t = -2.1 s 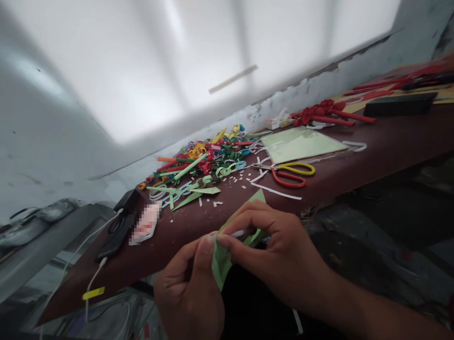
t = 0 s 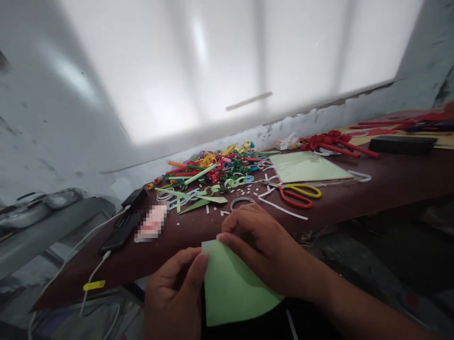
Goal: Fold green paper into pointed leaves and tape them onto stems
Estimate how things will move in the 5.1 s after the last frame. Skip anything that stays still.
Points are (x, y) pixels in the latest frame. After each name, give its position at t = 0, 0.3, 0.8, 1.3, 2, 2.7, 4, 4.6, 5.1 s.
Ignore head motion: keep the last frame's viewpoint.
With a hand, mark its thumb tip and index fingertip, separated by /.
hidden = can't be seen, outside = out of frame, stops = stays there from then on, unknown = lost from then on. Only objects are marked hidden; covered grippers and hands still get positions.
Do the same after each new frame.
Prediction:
green paper square (rolls into a thin stem): (234, 288) (228, 273) (243, 298) (236, 280) (237, 284) (244, 289) (237, 271) (239, 239) (259, 267)
left hand: (206, 254)/(205, 253) (212, 247)/(212, 245) (216, 255)/(222, 254) (221, 253)/(231, 245) (220, 251)/(226, 244) (225, 255)/(229, 251) (201, 245)/(195, 246) (192, 243)/(181, 237) (240, 233)/(236, 229)
right hand: (218, 236)/(224, 244) (226, 237)/(220, 237) (223, 254)/(212, 257) (228, 254)/(220, 259) (226, 252)/(219, 259) (229, 248)/(221, 257) (253, 205)/(260, 219) (247, 206)/(245, 210) (239, 226)/(238, 229)

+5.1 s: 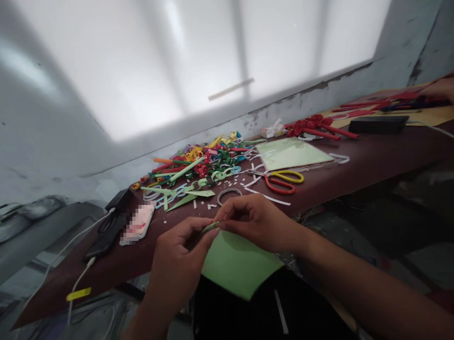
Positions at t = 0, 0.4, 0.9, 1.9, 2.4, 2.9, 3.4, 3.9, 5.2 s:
green paper square (rolls into a thin stem): (238, 263) (233, 262) (228, 258) (230, 265) (215, 267) (221, 275) (221, 249) (222, 245) (228, 234)
left hand: (218, 230)/(216, 225) (219, 230)/(219, 228) (219, 232)/(222, 233) (218, 242)/(223, 241) (216, 230)/(221, 234) (224, 224)/(218, 240) (223, 225)/(216, 235) (217, 213)/(213, 224) (220, 215)/(217, 213)
right hand: (217, 223)/(217, 226) (217, 232)/(213, 232) (221, 226)/(217, 231) (222, 241)/(225, 238) (223, 230)/(220, 235) (219, 234)/(225, 233) (223, 223)/(227, 230) (215, 219)/(220, 218) (216, 215)/(215, 213)

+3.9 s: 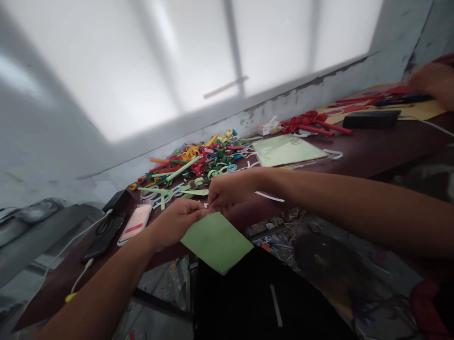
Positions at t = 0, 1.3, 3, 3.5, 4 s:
green paper square (rolls into a thin stem): (216, 242) (223, 231) (226, 223) (227, 216) (226, 214)
left hand: (211, 211)/(207, 222) (215, 213)/(212, 211) (216, 212)/(214, 208) (220, 210)/(216, 207) (221, 211)/(218, 209)
right hand: (209, 217)/(214, 216) (211, 213)/(211, 211) (209, 212)/(207, 211) (218, 211)/(218, 208) (219, 214)/(219, 211)

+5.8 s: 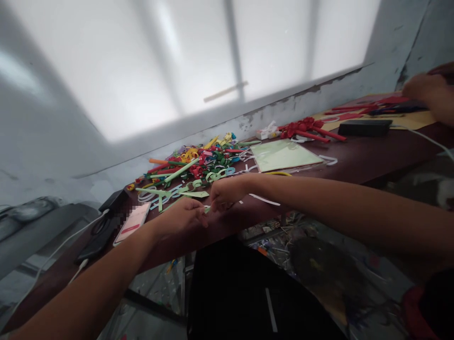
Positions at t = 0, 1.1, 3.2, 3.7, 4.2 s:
green paper square (rolls into a thin stem): (206, 210) (205, 220) hidden hidden (183, 216)
folded green paper leaf: (196, 194) (196, 194) (193, 193) (175, 204) (179, 208)
left hand: (212, 220)/(210, 221) (207, 225)/(201, 236) unknown
right hand: (214, 217)/(213, 212) (212, 222)/(210, 222) (195, 201)/(200, 193) (178, 226)/(170, 218) (181, 214)/(177, 217)

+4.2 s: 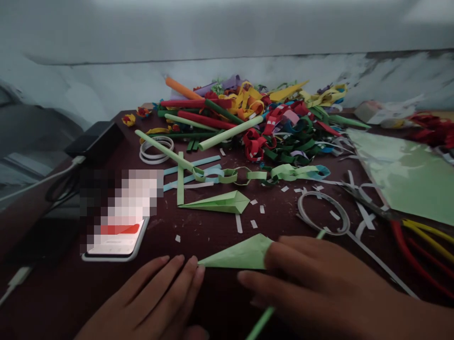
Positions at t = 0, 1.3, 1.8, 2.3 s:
green paper square (rolls into a thin stem): (268, 314) (265, 283) (257, 248) (258, 247)
folded green paper leaf: (241, 254) (228, 237) (244, 241) (258, 241)
right hand: (258, 294)/(236, 280) (264, 276)/(240, 246) (272, 245)/(262, 252) (271, 241)/(266, 250)

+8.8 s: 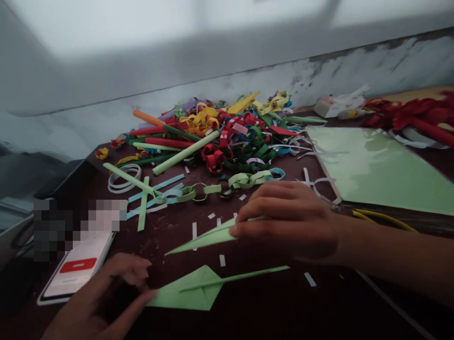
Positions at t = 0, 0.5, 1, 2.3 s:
folded green paper leaf: (213, 236) (222, 253) (231, 214) (244, 196)
right hand: (252, 235)/(236, 239) (253, 248)/(254, 257) (257, 216)/(254, 222) (250, 197)/(249, 199)

